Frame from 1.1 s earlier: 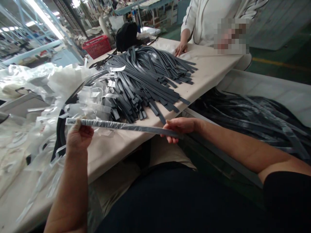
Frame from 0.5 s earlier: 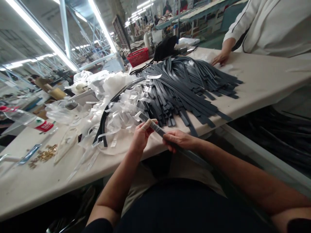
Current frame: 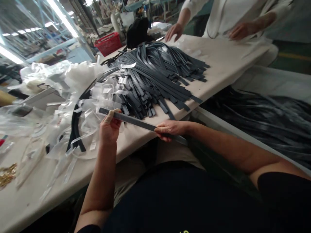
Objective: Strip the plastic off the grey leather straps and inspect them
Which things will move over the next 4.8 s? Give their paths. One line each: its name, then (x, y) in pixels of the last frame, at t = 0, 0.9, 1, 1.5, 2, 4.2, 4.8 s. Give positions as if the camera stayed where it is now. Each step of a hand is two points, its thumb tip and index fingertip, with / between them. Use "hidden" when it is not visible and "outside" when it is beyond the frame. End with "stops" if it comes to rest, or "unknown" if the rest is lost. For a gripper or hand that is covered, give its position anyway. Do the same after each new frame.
grey leather strap: (151, 127) (178, 137) (176, 137) (179, 134) (193, 148) (200, 141) (180, 137)
clear plastic sleeve: (143, 124) (161, 132) (162, 133) (165, 133) (179, 149) (161, 145) (160, 149)
left hand: (113, 110)/(116, 111) (88, 115)/(92, 114) (92, 114)/(94, 113) (104, 114)/(107, 114) (148, 129)/(154, 130) unknown
right hand: (153, 132)/(160, 137) (193, 138)/(182, 136) unknown

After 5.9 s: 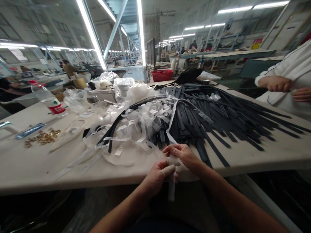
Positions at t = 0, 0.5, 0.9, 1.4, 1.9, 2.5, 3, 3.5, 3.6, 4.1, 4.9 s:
clear plastic sleeve: (170, 136) (171, 138) (173, 137) (172, 138) (174, 146) (173, 146) (177, 140) (197, 148) (198, 148) (202, 150) (203, 159)
grey leather strap: (215, 149) (215, 149) (215, 149) (215, 149) (215, 149) (208, 146) (217, 147) (234, 190) (240, 189) (246, 162) (240, 182)
left hand: (175, 167)/(177, 168) (172, 199)/(171, 194) (158, 202)/(155, 196) (144, 223)/(146, 219) (146, 216)/(142, 219) (151, 202)/(150, 208) (157, 192)/(156, 196) (183, 198)/(179, 202) (186, 200)/(181, 203) (185, 187)/(180, 191) (198, 217)/(188, 215)
right hand: (168, 147)/(165, 152) (169, 137)/(166, 144) (175, 134)/(170, 140) (177, 135)/(171, 138) (194, 118)/(193, 124) (206, 144)/(213, 146) (220, 151)/(219, 155) outside/(231, 228) (246, 207)/(230, 196) (234, 156)/(229, 154) (225, 175)/(218, 174)

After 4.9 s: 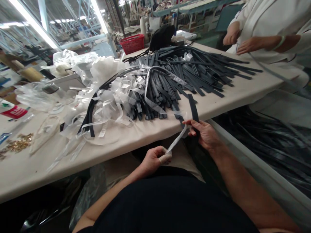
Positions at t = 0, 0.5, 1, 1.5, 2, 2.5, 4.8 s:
clear plastic sleeve: (175, 115) (165, 115) (169, 101) (164, 99) (166, 99) (164, 101) (156, 117)
grey leather strap: (195, 120) (168, 108) (196, 99) (198, 153) (198, 155) (192, 154) (198, 172)
left hand: (172, 156)/(167, 158) (181, 159)/(179, 161) (181, 137)/(177, 144) (181, 124)/(180, 130) (184, 125)/(182, 130) (187, 137)/(188, 140) (199, 171)/(199, 167)
right hand: (190, 121)/(186, 123) (166, 114)/(164, 118) (192, 98)/(185, 104) (205, 163)/(206, 177) (202, 163)/(202, 174) (194, 162)/(190, 166) unknown

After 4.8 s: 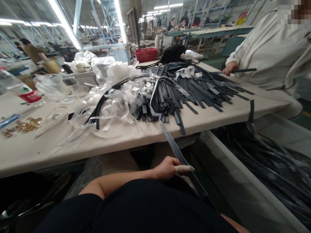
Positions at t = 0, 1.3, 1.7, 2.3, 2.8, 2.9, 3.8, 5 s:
clear plastic sleeve: (159, 120) (158, 117) (152, 115) (155, 112) (159, 115) (162, 117) (166, 120) (181, 102)
grey leather strap: (192, 176) (189, 172) (179, 166) (171, 150) (172, 147) (172, 147) (176, 150) (194, 131)
left hand: (193, 173)/(193, 172) (198, 186)/(198, 179) (163, 127)/(167, 130) (164, 128)/(167, 132) (173, 140)/(178, 142) (171, 136)/(174, 139) (170, 131)/(173, 135) (182, 100)/(184, 103)

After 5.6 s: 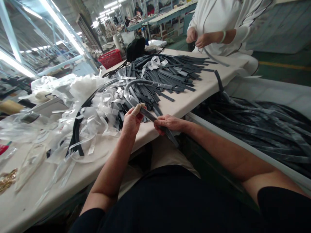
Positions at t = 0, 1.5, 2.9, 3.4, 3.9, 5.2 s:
grey leather strap: (151, 83) (139, 85) (137, 98) (137, 92) (134, 95) (130, 92)
clear plastic sleeve: (143, 111) (127, 135) (134, 143) (135, 143) (135, 145) (112, 155)
grey leather strap: (168, 133) (148, 163) (151, 166) (153, 164) (148, 168) (156, 158)
left hand: (140, 103)/(141, 105) (131, 146)/(137, 149) (129, 159)/(137, 157) (132, 161)/(141, 156) (130, 160)/(139, 156) (111, 147)/(110, 151)
right hand: (154, 122)/(158, 129) (130, 113)/(126, 115) (138, 101)/(133, 104) (136, 97)/(137, 104) (136, 100)/(133, 106) (174, 146)/(166, 147)

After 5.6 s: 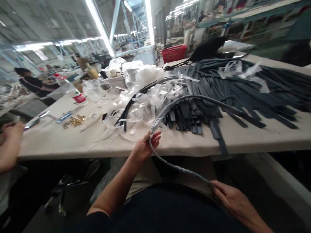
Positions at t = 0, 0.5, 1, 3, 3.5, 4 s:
grey leather strap: (190, 97) (183, 99) (187, 106) (194, 143) (183, 143) (185, 142)
clear plastic sleeve: (155, 152) (158, 158) (153, 174) (159, 154) (154, 154) (161, 157)
grey leather strap: (194, 174) (188, 179) (179, 186) hidden (166, 179) (166, 176)
left hand: (150, 131)/(156, 132) (146, 134)/(154, 137) (145, 144)/(148, 148) (131, 152)/(139, 166) (136, 163)/(140, 166) (142, 164)/(146, 172)
right hand: (211, 186)/(207, 188) (204, 192)/(211, 203) (203, 191)/(196, 183) unknown

